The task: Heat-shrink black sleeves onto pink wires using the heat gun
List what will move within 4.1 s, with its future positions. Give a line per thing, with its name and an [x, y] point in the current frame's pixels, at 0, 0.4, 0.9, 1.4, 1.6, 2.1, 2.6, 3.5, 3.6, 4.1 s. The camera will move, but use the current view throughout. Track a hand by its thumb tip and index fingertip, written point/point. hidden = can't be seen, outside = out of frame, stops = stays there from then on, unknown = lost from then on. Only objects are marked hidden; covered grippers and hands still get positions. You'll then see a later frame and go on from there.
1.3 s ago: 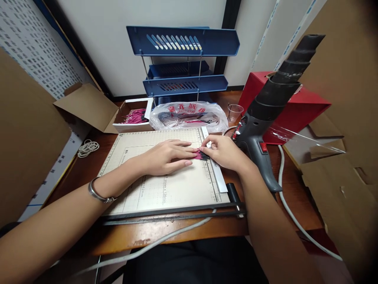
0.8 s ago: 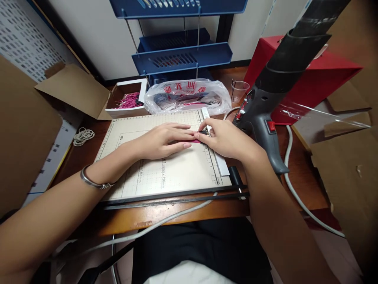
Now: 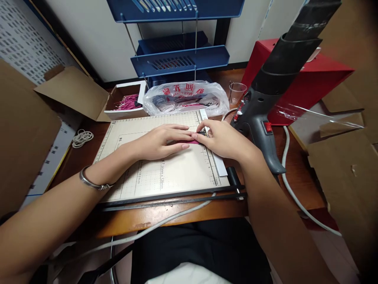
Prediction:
right hand: [194, 135]/[197, 133] [195, 136]/[197, 133] [195, 136]/[196, 134] [195, 135]/[196, 134] [195, 136]/[196, 134] [195, 136]/[196, 134] [195, 135]/[196, 133] [201, 129]/[202, 123] [201, 127]/[203, 125] [201, 126]/[208, 126]

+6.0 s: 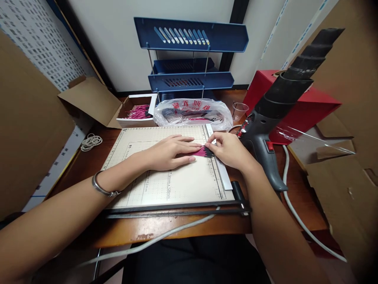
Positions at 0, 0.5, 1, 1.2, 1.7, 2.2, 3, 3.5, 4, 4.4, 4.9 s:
left hand: [194, 162]/[205, 152] [194, 162]/[206, 151] [195, 160]/[206, 151] [194, 159]/[205, 151] [195, 161]/[206, 151] [195, 161]/[205, 150] [192, 156]/[205, 151] stops
right hand: [207, 145]/[207, 147] [206, 146]/[208, 148] [204, 147]/[205, 146] [203, 147]/[205, 146] [206, 147]/[206, 147] [206, 149]/[207, 147] [206, 151]/[207, 147] [205, 152]/[206, 147] [202, 155]/[205, 148] [200, 155]/[203, 149] [205, 156]/[205, 146]

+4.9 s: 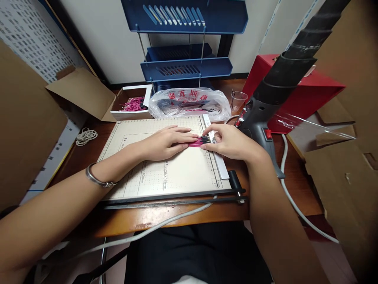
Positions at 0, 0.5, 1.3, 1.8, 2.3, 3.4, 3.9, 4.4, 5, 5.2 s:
left hand: [188, 146]/[201, 142] [187, 144]/[201, 142] [191, 145]/[201, 140] [192, 156]/[199, 137] [192, 156]/[200, 136] [190, 154]/[195, 137] [187, 155]/[195, 135] [175, 142]/[190, 133] stops
right hand: [201, 147]/[202, 137] [203, 146]/[204, 139] [244, 134]/[245, 128] [200, 138]/[203, 128] [201, 138]/[204, 130] [200, 133]/[207, 132] [203, 144]/[207, 128] [252, 141]/[273, 122] [231, 139]/[253, 118] [201, 147]/[209, 134]

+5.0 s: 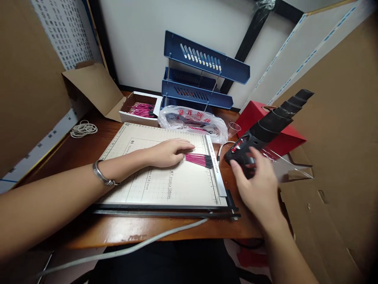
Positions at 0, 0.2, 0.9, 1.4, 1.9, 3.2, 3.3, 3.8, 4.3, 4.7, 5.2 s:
black heat gun: [259, 136] [259, 136] [259, 136] [256, 135] hidden [301, 77] [302, 77] [294, 80] [300, 79] [295, 76] [288, 76]
bunch of pink wires with black sleeves: [198, 160] [198, 160] [198, 160] [198, 160] [198, 160] [203, 161] [203, 162] [208, 166] [207, 164] [201, 163] [196, 160]
left hand: [182, 155]/[195, 149] [181, 155]/[195, 149] [180, 153]/[195, 150] [180, 155]/[189, 148] [195, 172]/[183, 152] [205, 175]/[194, 154] [206, 176]/[195, 155] [207, 178]/[200, 158] [202, 185]/[191, 199] [201, 172]/[196, 174] [199, 165]/[195, 166]
right hand: [232, 161]/[248, 147] [205, 163]/[210, 152] [283, 142]/[243, 137] [272, 135]/[245, 130] unknown

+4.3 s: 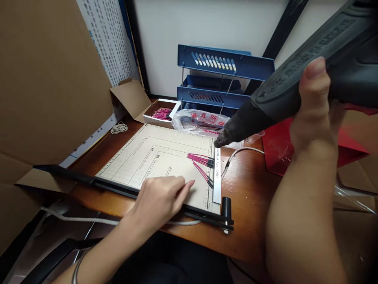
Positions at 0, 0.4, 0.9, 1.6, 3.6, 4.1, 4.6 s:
black heat gun: [322, 67] [308, 65] [296, 67] [292, 69] hidden hidden [282, 91]
left hand: [191, 184]/[179, 195] [198, 173]/[195, 175] [198, 166]/[197, 167] [206, 181]/[203, 175] unknown
right hand: [309, 69]/[310, 51] [285, 75]/[291, 59] [273, 79]/[280, 61] [269, 82]/[278, 61] unknown

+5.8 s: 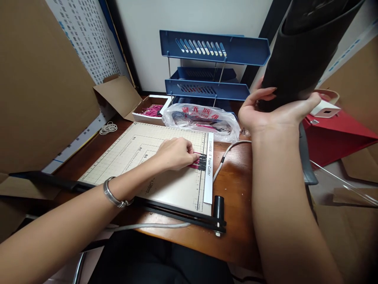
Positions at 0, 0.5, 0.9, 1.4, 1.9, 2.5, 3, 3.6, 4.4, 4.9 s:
black heat gun: hidden hidden hidden [286, 87] [274, 121] [271, 127] stops
single pink wire with black sleeve: hidden hidden hidden hidden hidden [197, 154] [197, 153] [196, 154] [196, 145] [195, 136]
left hand: [198, 156]/[190, 160] [198, 155]/[196, 157] [205, 170]/[204, 161] [198, 156]/[197, 159] [190, 155]/[191, 159] [191, 154]/[191, 158] [189, 157]/[189, 161] [196, 150]/[198, 148] [194, 145]/[194, 154] [193, 139]/[194, 146]

